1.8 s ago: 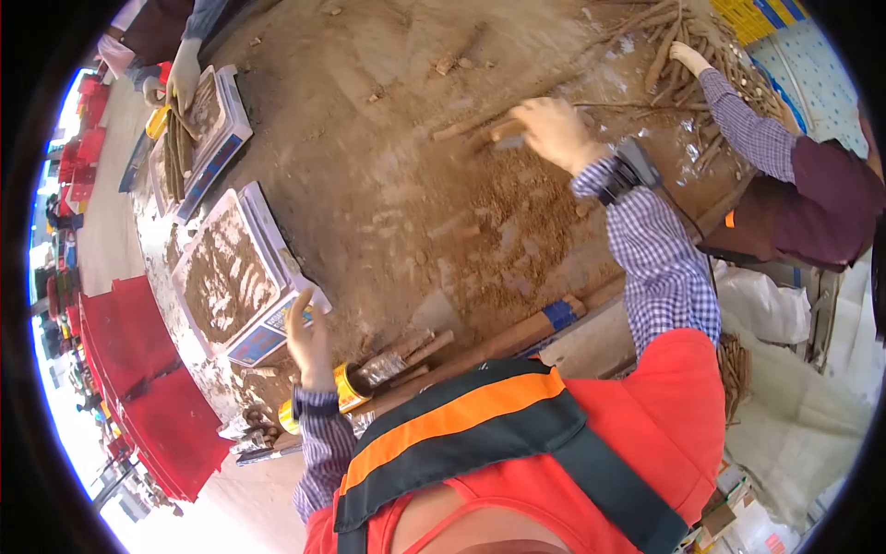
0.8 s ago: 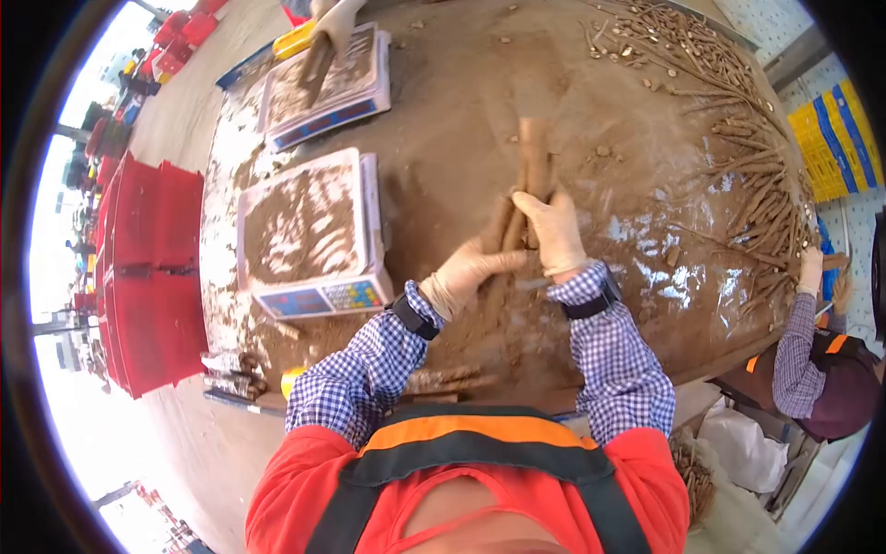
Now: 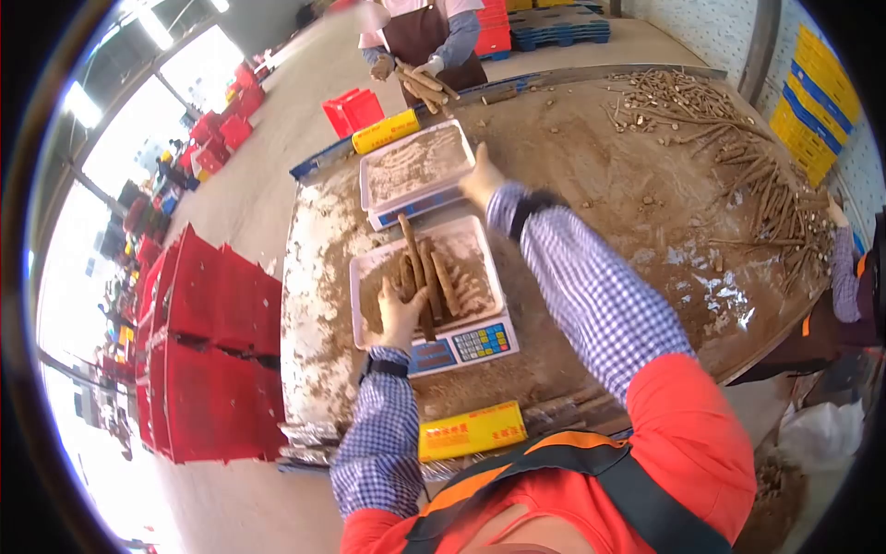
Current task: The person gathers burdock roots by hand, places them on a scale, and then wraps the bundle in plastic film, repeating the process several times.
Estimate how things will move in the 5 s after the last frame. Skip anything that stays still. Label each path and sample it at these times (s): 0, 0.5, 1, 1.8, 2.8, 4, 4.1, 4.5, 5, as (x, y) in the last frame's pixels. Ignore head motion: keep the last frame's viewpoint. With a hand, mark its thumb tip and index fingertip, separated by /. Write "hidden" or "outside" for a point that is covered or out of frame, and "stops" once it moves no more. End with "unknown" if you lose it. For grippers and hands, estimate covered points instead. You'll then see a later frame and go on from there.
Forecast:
long burdock root: (415, 270) (415, 270) (415, 270) (415, 270) (415, 270) (415, 270) (415, 270) (415, 272) (370, 314)
short thin burdock root: hidden hidden hidden hidden hidden (411, 298) (411, 298) (410, 299) (462, 280)
left hand: (426, 292)/(383, 277) (392, 382)/(383, 375) (378, 433)/(386, 426) (395, 436)/(392, 431) (389, 437)/(386, 432) (380, 425)/(377, 418) (383, 399)/(379, 392) (440, 325)/(424, 337) (398, 370)/(410, 385)
right hand: (459, 180)/(480, 152) (521, 141)/(522, 123) (652, 371)/(652, 354) (654, 383)/(653, 374) (653, 255)/(654, 247) (460, 302)/(472, 272) (469, 304)/(479, 280) (429, 322)/(415, 289) (468, 297)/(473, 271)

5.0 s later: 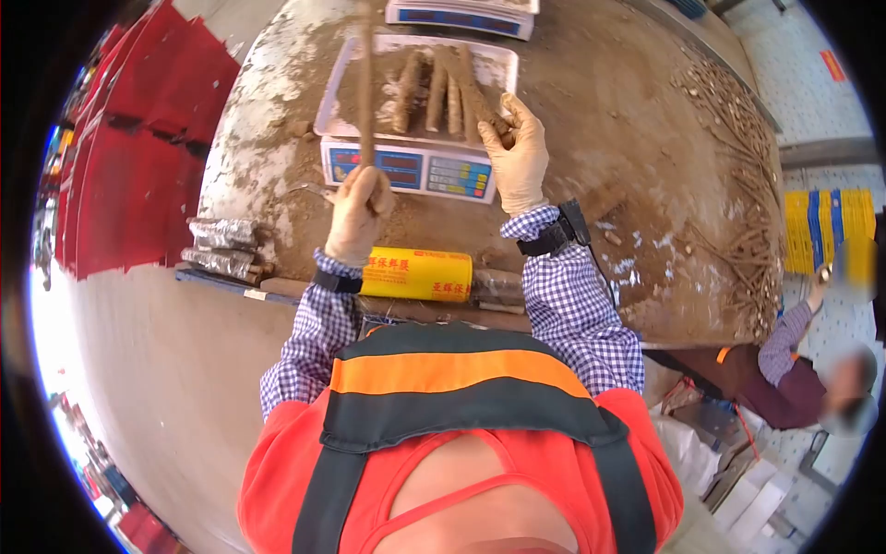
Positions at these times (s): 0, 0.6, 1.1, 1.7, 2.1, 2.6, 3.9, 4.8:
bundle of short thick burdock roots: (435, 94) (435, 94) (435, 94) (435, 94) (435, 94) (435, 94) (443, 92) (446, 80)
long burdock root: (367, 90) (541, 170) (568, 188) (578, 169) stops
short thin burdock root: (480, 104) (535, 175) stops
thick stubby burdock root: (607, 204) (607, 204) (620, 186) (416, 94) (416, 94) hidden (422, 76) (436, 69)
left hand: (373, 169)/(378, 193) (492, 246)/(491, 250) (555, 244)/(536, 238) (398, 186)/(400, 186) (408, 113)/(377, 90) (413, 89)/(398, 72) (437, 83)/(413, 69) (459, 90)/(436, 80)
right hand: (486, 123)/(508, 99) (560, 196)/(581, 191) (620, 176)/(610, 177) (487, 130)/(506, 116) (610, 223)/(613, 222) (621, 156)/(616, 166) (455, 98)/(477, 90) (450, 100)/(457, 100)

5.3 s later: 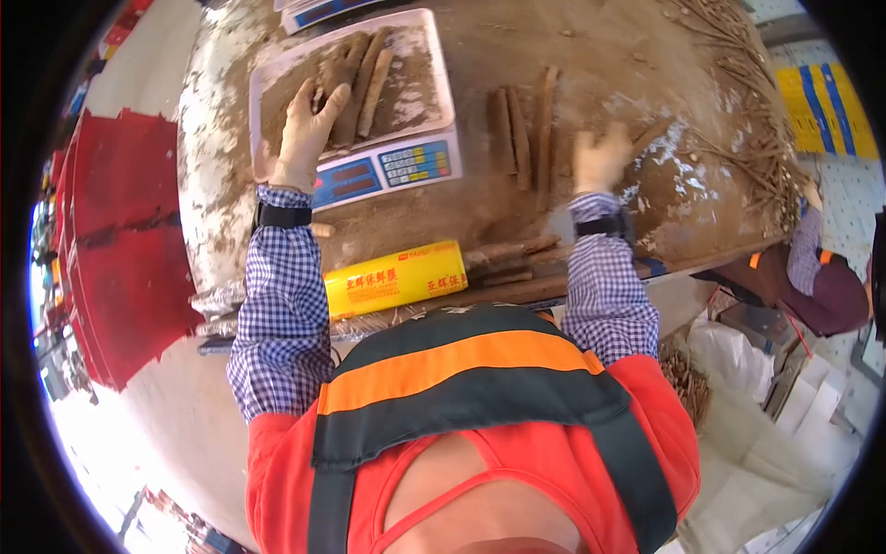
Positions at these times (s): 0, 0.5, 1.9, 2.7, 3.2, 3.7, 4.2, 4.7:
bundle of short thick burdock roots: (353, 87) (353, 87) (364, 83) (464, 226) (514, 281) (387, 362) (397, 380) (412, 370)
left hand: (350, 85)/(315, 79) (314, 98)/(313, 100) (351, 64)/(349, 60) (493, 305)/(409, 236) (385, 288)/(374, 286) (402, 389)/(393, 376) (396, 416)/(399, 374) (404, 398)/(406, 370)
right hand: (586, 131)/(614, 124) (415, 96)/(435, 66) (348, 78)/(344, 74) (490, 249)/(447, 237) (517, 326)/(500, 277) (413, 386)/(392, 365) (419, 397)/(412, 361) (421, 406)/(416, 374)

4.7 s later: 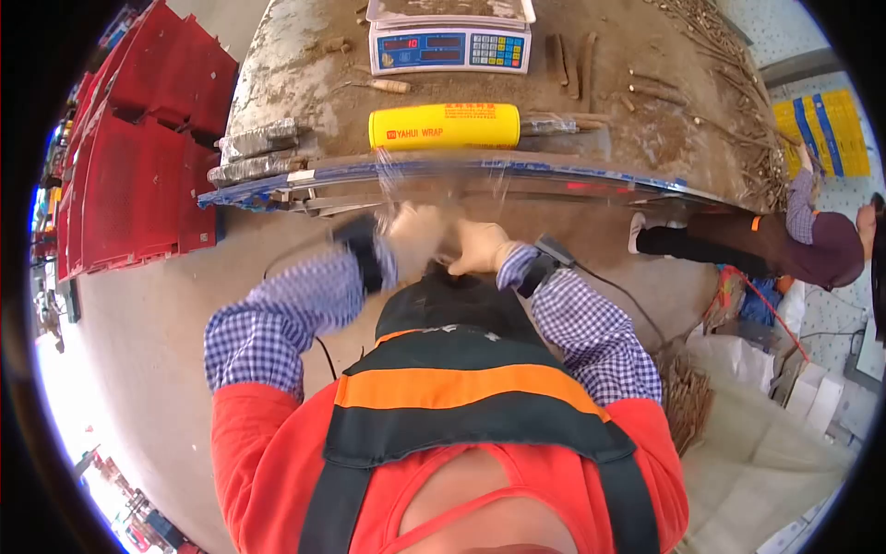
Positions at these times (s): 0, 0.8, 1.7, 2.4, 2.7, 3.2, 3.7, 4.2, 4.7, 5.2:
bundle of short thick burdock roots: (447, 242) (457, 227) (492, 241) (285, 60) stops
long burdock root: (587, 69) (587, 69) (587, 69) (587, 69) (587, 69) (579, 40) hidden hidden hidden hidden
bundle of long burdock roots: hidden hidden hidden hidden hidden (572, 41) (651, 92) outside outside outside
short cut burdock root: hidden hidden hidden hidden hidden (671, 145) (661, 123) (574, 22) (498, 2) outside
long slender burdock root: hidden hidden hidden (637, 91) (622, 99) (629, 131) stops
left hand: (434, 266)/(443, 234) (449, 258)/(453, 212) (478, 250)/(500, 187) (444, 79)/(443, 69) (579, 80)/(562, 37) (580, 60)/(568, 45) (652, 89)/(646, 82) outside/(580, 1) outside outside
right hand: (457, 270)/(456, 235) (464, 257)/(459, 225) (489, 247)/(489, 219) (661, 103)/(668, 103) (675, 108)/(672, 98) (683, 134)/(674, 124) (666, 107)/(665, 108) outside/(569, 2) outside outside

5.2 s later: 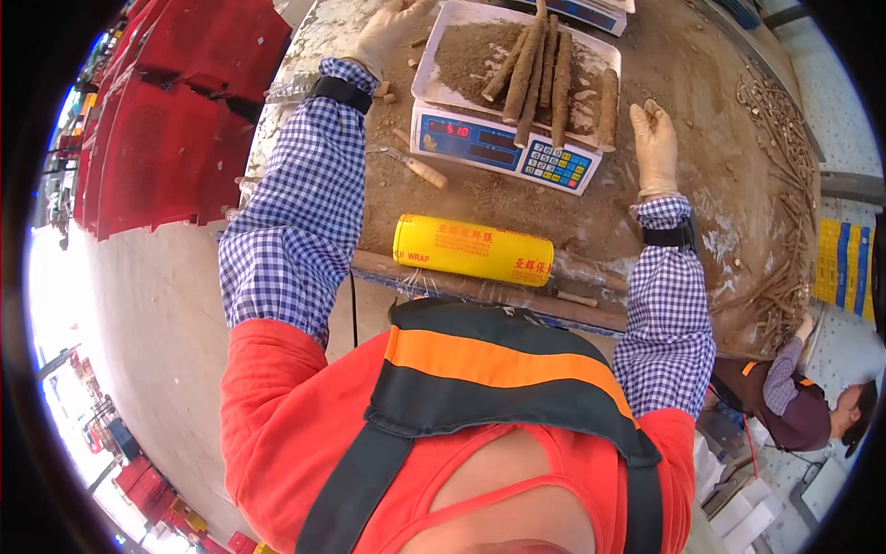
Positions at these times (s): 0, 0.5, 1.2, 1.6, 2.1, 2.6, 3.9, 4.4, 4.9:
bundle of long burdock roots: (536, 72) (549, 75) (571, 113) (592, 216) (625, 286) (417, 313) (456, 304) (463, 313) (466, 312)
short cut burdock root: (608, 109) (603, 86) hidden hidden hidden hidden hidden hidden hidden
left hand: (436, 37)/(447, 1) (547, 67)/(527, 38) (609, 83)/(599, 46) (605, 276)/(599, 210) (447, 249)/(428, 251) (427, 394)/(435, 380) (434, 354)/(445, 322) (438, 379)/(448, 348) (451, 371)/(451, 349)
right hand: (630, 104)/(646, 103) (590, 91)/(607, 84) (578, 91)/(563, 91) (607, 237)/(577, 212) (629, 335)/(620, 293) (449, 354)/(438, 322) (461, 357)/(460, 332) (449, 371)/(461, 346) (464, 378)/(468, 355)

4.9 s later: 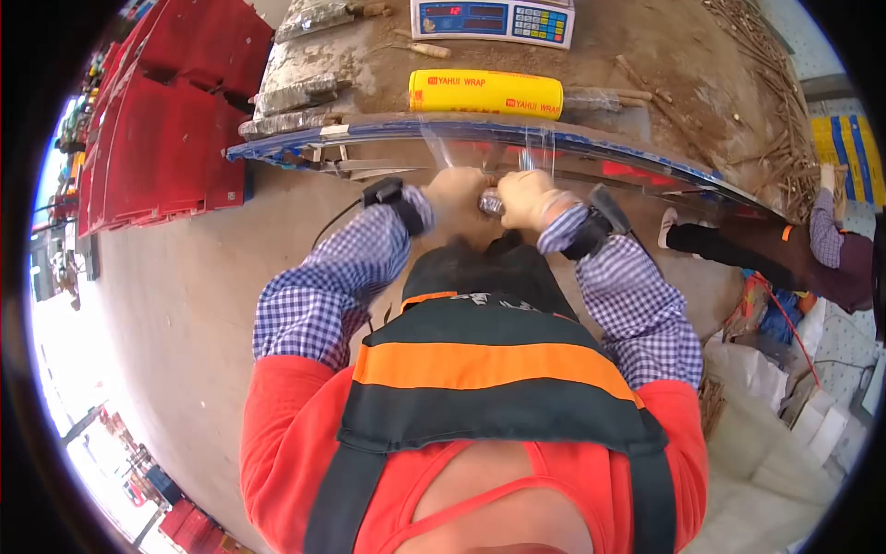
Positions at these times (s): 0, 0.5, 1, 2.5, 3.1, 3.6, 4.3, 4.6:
bundle of long burdock roots: (490, 202) (472, 177) (475, 161) (327, 53) (314, 58) stops
film-wrapped burdock bundle: (604, 100) (604, 100) (604, 100) (616, 120) outside (321, 35) outside outside
bunch of loose burdock roots: hidden hidden hidden hidden (682, 99) (682, 99) (682, 99) (698, 111)
left hand: (486, 217)/(481, 193) (470, 210)/(465, 191) (485, 159)/(510, 136) (335, 64)/(333, 37) (414, 16)/outside (316, 41)/(320, 16) (662, 94)/(667, 82) (677, 110)/(682, 90)
right hand: (502, 218)/(501, 194) (486, 178)/(485, 160) (489, 179)/(487, 168) (644, 125)/(634, 110) (525, 6)/outside (494, 59)/(499, 37) (686, 145)/(683, 141) (678, 133)/(675, 128)

